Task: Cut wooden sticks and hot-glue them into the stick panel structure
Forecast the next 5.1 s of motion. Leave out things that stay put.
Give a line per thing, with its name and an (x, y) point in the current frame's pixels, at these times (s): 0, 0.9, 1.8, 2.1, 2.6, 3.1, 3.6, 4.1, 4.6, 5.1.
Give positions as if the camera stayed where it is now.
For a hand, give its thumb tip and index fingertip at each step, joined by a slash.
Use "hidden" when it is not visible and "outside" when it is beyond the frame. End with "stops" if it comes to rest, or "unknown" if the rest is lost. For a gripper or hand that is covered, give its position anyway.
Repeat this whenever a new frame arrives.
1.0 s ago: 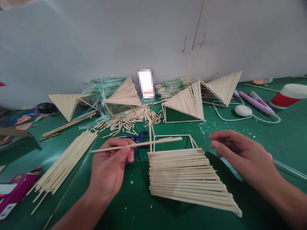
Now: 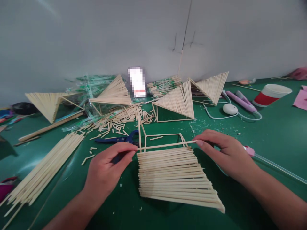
long wooden stick: (163, 146) (168, 147) (89, 182) (120, 177) (141, 178) (162, 146) (156, 149) (160, 149) stops
left hand: (133, 151)/(134, 149) (133, 155)/(137, 150) (123, 160)/(136, 153) (127, 176)/(141, 168) (132, 180)/(147, 168) (130, 153)/(133, 149) (127, 153)/(131, 149) (132, 154)/(137, 152) stops
right hand: (197, 141)/(193, 144) (203, 141)/(199, 143) (199, 150)/(194, 147) (194, 154)/(189, 147) (196, 157)/(193, 158) (194, 140)/(191, 143) (193, 145)/(188, 148) stops

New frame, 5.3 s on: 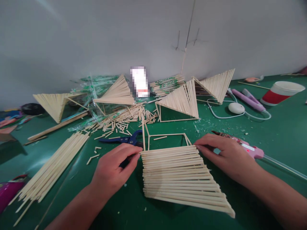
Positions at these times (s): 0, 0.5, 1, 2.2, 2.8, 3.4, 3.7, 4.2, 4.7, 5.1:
long wooden stick: (164, 149) (160, 146) (153, 149) (176, 190) (185, 181) (187, 184) (178, 185) (169, 182) (167, 179) (161, 186)
blue cutting pliers: (130, 140) (130, 140) (130, 140) (130, 140) (128, 146) (128, 159) (153, 174) (157, 177) (155, 178) (151, 182)
left hand: (137, 154)/(142, 152) (134, 152)/(139, 151) (122, 160)/(128, 159) (135, 195)/(145, 188) (122, 162)/(118, 138) (123, 165)/(122, 141) (140, 175)/(142, 148) (144, 179)/(147, 155) (137, 180)/(142, 165) (135, 180)/(139, 166)
right hand: (198, 146)/(194, 149) (202, 140)/(197, 139) (136, 228)/outside (158, 191)/(157, 193) (166, 181)/(167, 187) (183, 187)/(177, 187) (179, 188)/(178, 199) (179, 191)/(174, 198) (175, 187)/(171, 199) (166, 190)/(176, 216)

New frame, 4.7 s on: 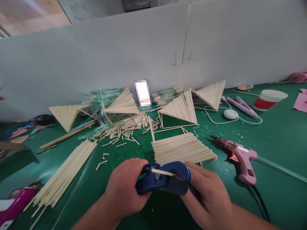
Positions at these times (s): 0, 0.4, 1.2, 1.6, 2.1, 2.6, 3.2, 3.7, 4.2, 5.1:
long wooden stick: (172, 174) (167, 180) (171, 176) (171, 174) (169, 175) (173, 172) (173, 172) (173, 170) (173, 170) (180, 179)
blue cutting pliers: (161, 178) (158, 182) (157, 178) (157, 178) (157, 178) (157, 175) (156, 174) (157, 174) (156, 174) (133, 153)
left hand: (146, 180)/(149, 167) (144, 179)/(147, 167) (145, 180)/(149, 164) (145, 179)/(148, 165) (145, 179)/(148, 167) (144, 180)/(146, 168) (144, 178)/(147, 165) (145, 178)/(148, 164) (144, 178)/(146, 168) (133, 156)/(128, 138)
right hand: (179, 181)/(176, 191) (172, 183)/(181, 203) (173, 183)/(175, 193) (172, 180)/(171, 190) (172, 174)/(175, 205) (172, 178)/(174, 191) (171, 175)/(175, 197) (171, 177)/(177, 188) (172, 176)/(171, 188) (175, 181)/(170, 190)

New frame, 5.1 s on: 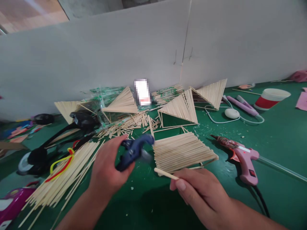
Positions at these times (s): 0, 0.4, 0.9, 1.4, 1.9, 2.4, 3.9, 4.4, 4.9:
long wooden stick: (180, 180) (179, 178) (180, 179) (180, 180) (182, 181) (172, 197) (155, 145) (164, 155) (166, 156)
blue cutting pliers: (132, 153) (126, 145) stops
unfinished stick panel structure: (180, 149) (180, 149) (180, 149) (180, 149) (180, 149) (180, 149) (180, 158) (177, 181) (177, 181)
left hand: (132, 156)/(127, 138) (129, 149)/(117, 139) (148, 171)/(143, 158) (156, 174)/(149, 180) (155, 177)/(154, 182) (116, 145)/(117, 138) (132, 155)/(134, 153) (137, 162)/(140, 161) (142, 161)/(145, 161)
right hand: (175, 182)/(170, 191) (173, 175)/(170, 180) (172, 174)/(170, 181) (170, 178)/(168, 187) (171, 178)/(169, 185) (167, 197)/(161, 199) (209, 166)/(202, 149) unknown

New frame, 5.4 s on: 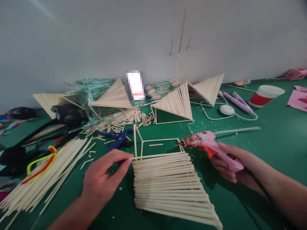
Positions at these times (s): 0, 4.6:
long wooden stick: (157, 155) (159, 147)
pink hot glue gun: (210, 144) (203, 192)
left hand: (129, 160)/(132, 158) (138, 158)/(138, 158)
right hand: (213, 143)/(221, 162) (190, 197)/(193, 206)

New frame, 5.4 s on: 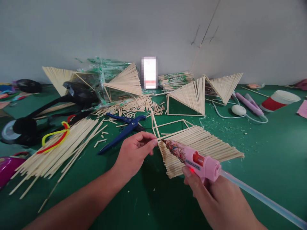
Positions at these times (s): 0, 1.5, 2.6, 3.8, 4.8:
pink hot glue gun: (198, 164) hidden (250, 140) stops
unfinished stick panel structure: (192, 146) (192, 146) (192, 146) (183, 157) (183, 159)
left hand: (159, 140)/(157, 141) (155, 143)/(157, 141) (157, 142)/(156, 140) (147, 139)/(144, 137) (147, 140)/(146, 140)

